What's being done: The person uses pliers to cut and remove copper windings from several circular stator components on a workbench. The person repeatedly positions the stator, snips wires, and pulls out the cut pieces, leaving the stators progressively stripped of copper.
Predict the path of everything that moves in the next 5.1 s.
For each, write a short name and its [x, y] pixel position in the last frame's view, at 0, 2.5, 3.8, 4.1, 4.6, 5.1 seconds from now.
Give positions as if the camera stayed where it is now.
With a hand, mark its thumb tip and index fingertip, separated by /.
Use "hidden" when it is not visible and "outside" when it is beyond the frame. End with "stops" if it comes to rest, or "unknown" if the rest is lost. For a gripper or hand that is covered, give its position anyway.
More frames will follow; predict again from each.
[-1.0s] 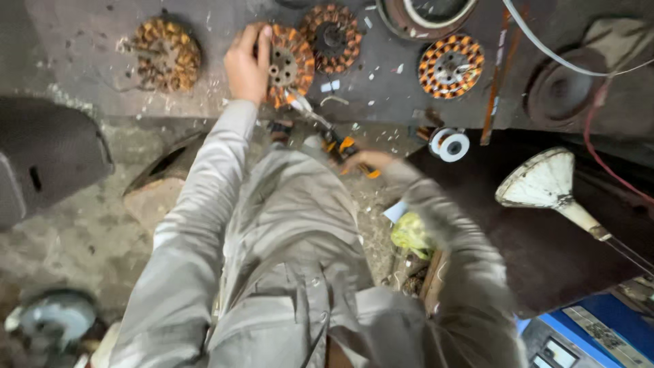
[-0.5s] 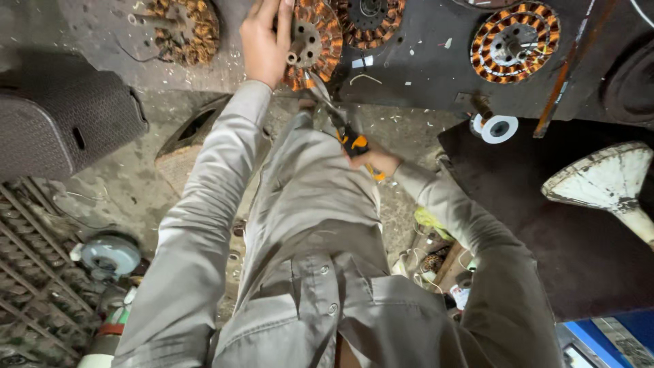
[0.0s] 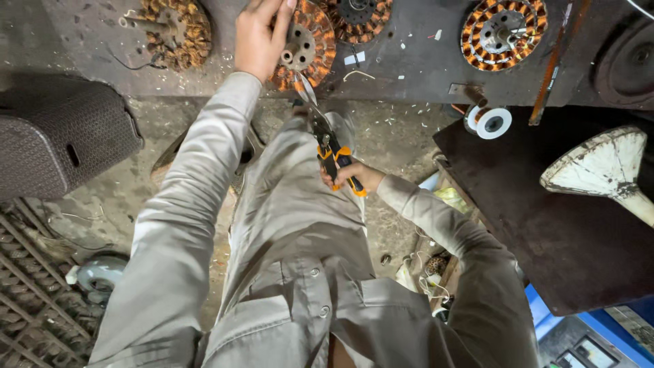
orange and black cutting pliers: [325, 138] [328, 144] [309, 144] [314, 146] [329, 138] [307, 150]
left hand: [290, 2]/outside [291, 17]/[279, 18] [299, 3]/outside stops
right hand: [341, 180]/[325, 170] [343, 187]/[327, 177] [313, 189]/[300, 180] [318, 186]/[308, 179] [332, 179]/[324, 173] [307, 187]/[300, 177]

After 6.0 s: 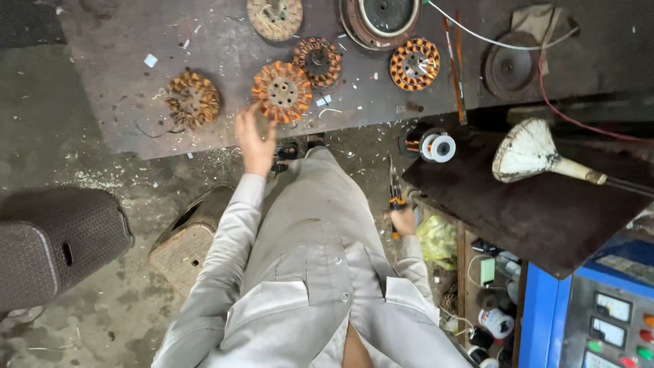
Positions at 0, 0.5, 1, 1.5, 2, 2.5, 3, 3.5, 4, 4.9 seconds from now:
orange and black cutting pliers: [394, 194] [383, 189] [371, 183] [359, 177] [352, 181] [376, 167] [397, 144] [392, 140] [349, 136] [305, 162]
orange copper-wound stator: [281, 92] [304, 108] [205, 69] [183, 36] stops
pale dusty stator: [275, 14] [275, 14] [275, 14] [275, 14] [262, 9] [267, 34] [277, 68] [284, 86] [287, 97] [264, 95]
left hand: [273, 120]/[256, 100] [309, 83]/[309, 99] [203, 29]/[211, 52] [251, 9]/[252, 15] outside [274, 43]/[253, 29] [287, 77]/[277, 62] [285, 79]/[276, 75] [280, 92]/[280, 92] [245, 113]/[246, 90]
right hand: [383, 213]/[389, 211] [394, 209]/[394, 209] [382, 204]/[382, 205] [338, 189]/[344, 189] [331, 185]/[343, 183] [351, 177]/[354, 172] [374, 163]/[377, 148] [373, 160]/[373, 140] [362, 163]/[379, 128] [309, 193]/[318, 169]

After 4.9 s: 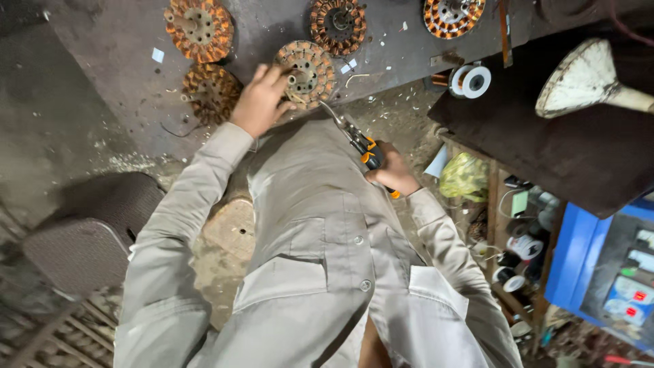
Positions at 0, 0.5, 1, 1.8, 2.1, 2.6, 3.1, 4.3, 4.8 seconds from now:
orange and black cutting pliers: [359, 142] [349, 151] [352, 139] [342, 124] [340, 114] [336, 114] [343, 119] [326, 96] [343, 116]
pale dusty stator: [304, 75] [289, 61] [290, 57] [291, 38] [293, 34] [282, 53] [284, 55] [281, 50] [279, 42]
left hand: [292, 107]/[289, 80] [302, 89]/[299, 78] [305, 89]/[300, 78] outside/[276, 1] outside/[274, 1] outside/[274, 7] outside/[271, 15] outside/[266, 2] outside
right hand: [369, 176]/[373, 145] [356, 176]/[349, 157] [368, 163]/[356, 166] [346, 150]/[342, 142] [337, 147]/[338, 137] [349, 140]/[355, 122] [352, 150]/[348, 145] [336, 120]/[351, 101] [347, 142]/[348, 139]

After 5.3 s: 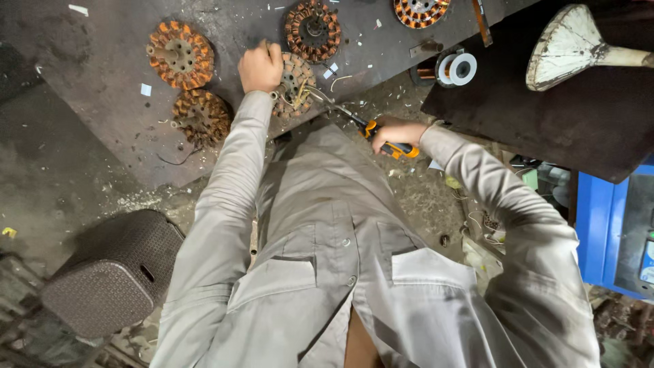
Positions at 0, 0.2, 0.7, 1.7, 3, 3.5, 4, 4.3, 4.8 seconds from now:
orange and black cutting pliers: [364, 125] [370, 117] [370, 104] [355, 155] [327, 133] [324, 121] [353, 149] [345, 142] [324, 129]
pale dusty stator: [286, 85] [288, 83] [292, 83] [291, 91] [292, 73] [288, 67] [292, 76] [293, 74] [291, 71]
left hand: [272, 43]/[268, 42] [273, 42]/[270, 45] [275, 42]/[273, 48] [268, 49]/[271, 51] [258, 49]/[267, 55] [250, 50]/[263, 61] [258, 48]/[269, 59] stops
right hand: [375, 149]/[379, 151] [388, 140]/[392, 144] [385, 124]/[392, 127] [367, 181]/[371, 156] [335, 164]/[319, 160] [324, 136]/[339, 118] [354, 175]/[353, 153] [350, 170]/[341, 169] [326, 148]/[337, 134]

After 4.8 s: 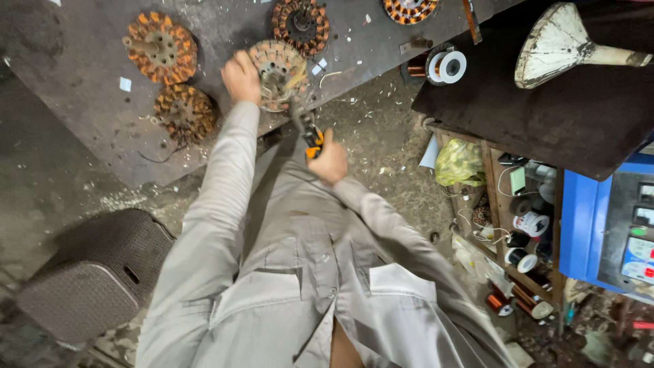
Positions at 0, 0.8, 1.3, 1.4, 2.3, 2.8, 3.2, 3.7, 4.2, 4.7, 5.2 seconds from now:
orange and black cutting pliers: [309, 131] [351, 148] [370, 134] [373, 129] [361, 97] [349, 97] [326, 134] [353, 103] [349, 114] [334, 112] [359, 117]
pale dusty stator: [276, 73] [279, 78] [299, 103] [296, 104] [266, 125] [276, 170] [276, 170] [276, 170] [276, 117] [278, 125] [286, 116]
left hand: [239, 48]/[249, 60] [261, 94]/[258, 75] [323, 112]/[315, 98] [323, 108]/[314, 94] [265, 106]/[257, 104] [268, 137]/[252, 141] [349, 126]/[339, 114] [380, 114]/[358, 112] [280, 113]/[261, 119] [280, 132]/[280, 130] [287, 121]/[288, 121]
right hand: [311, 150]/[321, 136] [343, 174]/[346, 159] [366, 163]/[373, 142] [369, 159]/[375, 142] [372, 121]/[369, 116] [368, 124]/[364, 113] [350, 153]/[339, 134] [367, 131]/[365, 113] [379, 121]/[382, 107] [373, 112]/[374, 97] [380, 127]/[388, 109]

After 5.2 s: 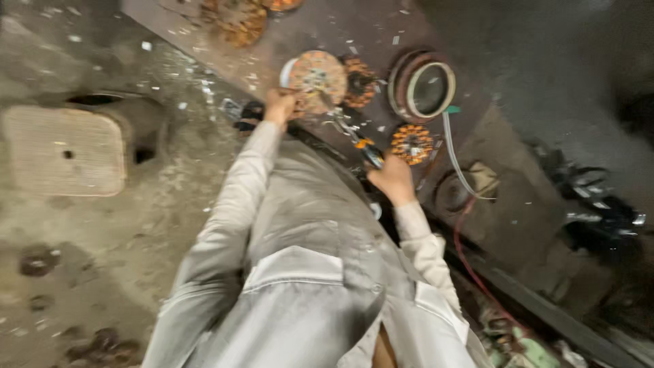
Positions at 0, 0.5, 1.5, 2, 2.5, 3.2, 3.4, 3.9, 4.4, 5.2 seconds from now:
orange and black cutting pliers: [358, 139] [334, 142] [348, 137] [337, 135] [355, 124] [363, 116] [341, 129] [336, 107] [333, 94] [322, 119]
pale dusty stator: [317, 81] [306, 72] [298, 56] [306, 62] [324, 61] [313, 68] [313, 60] [304, 35] [303, 40] [300, 43]
left hand: [299, 90]/[299, 92] [299, 87]/[298, 92] [303, 83]/[281, 66] [297, 81]/[290, 64] [310, 71]/[307, 75] [300, 71]/[295, 70] [301, 68]/[302, 72] [287, 56]/[286, 64] [288, 60]/[283, 70] [250, 61]/[238, 54]
right hand: [362, 160]/[377, 156] [338, 168]/[349, 169] [347, 171]/[354, 172] [344, 170]/[353, 168] [363, 156]/[374, 153] [366, 145]/[375, 147] [356, 163]/[365, 158] [352, 141]/[362, 136] [342, 123]/[354, 122] [332, 147]/[335, 140]

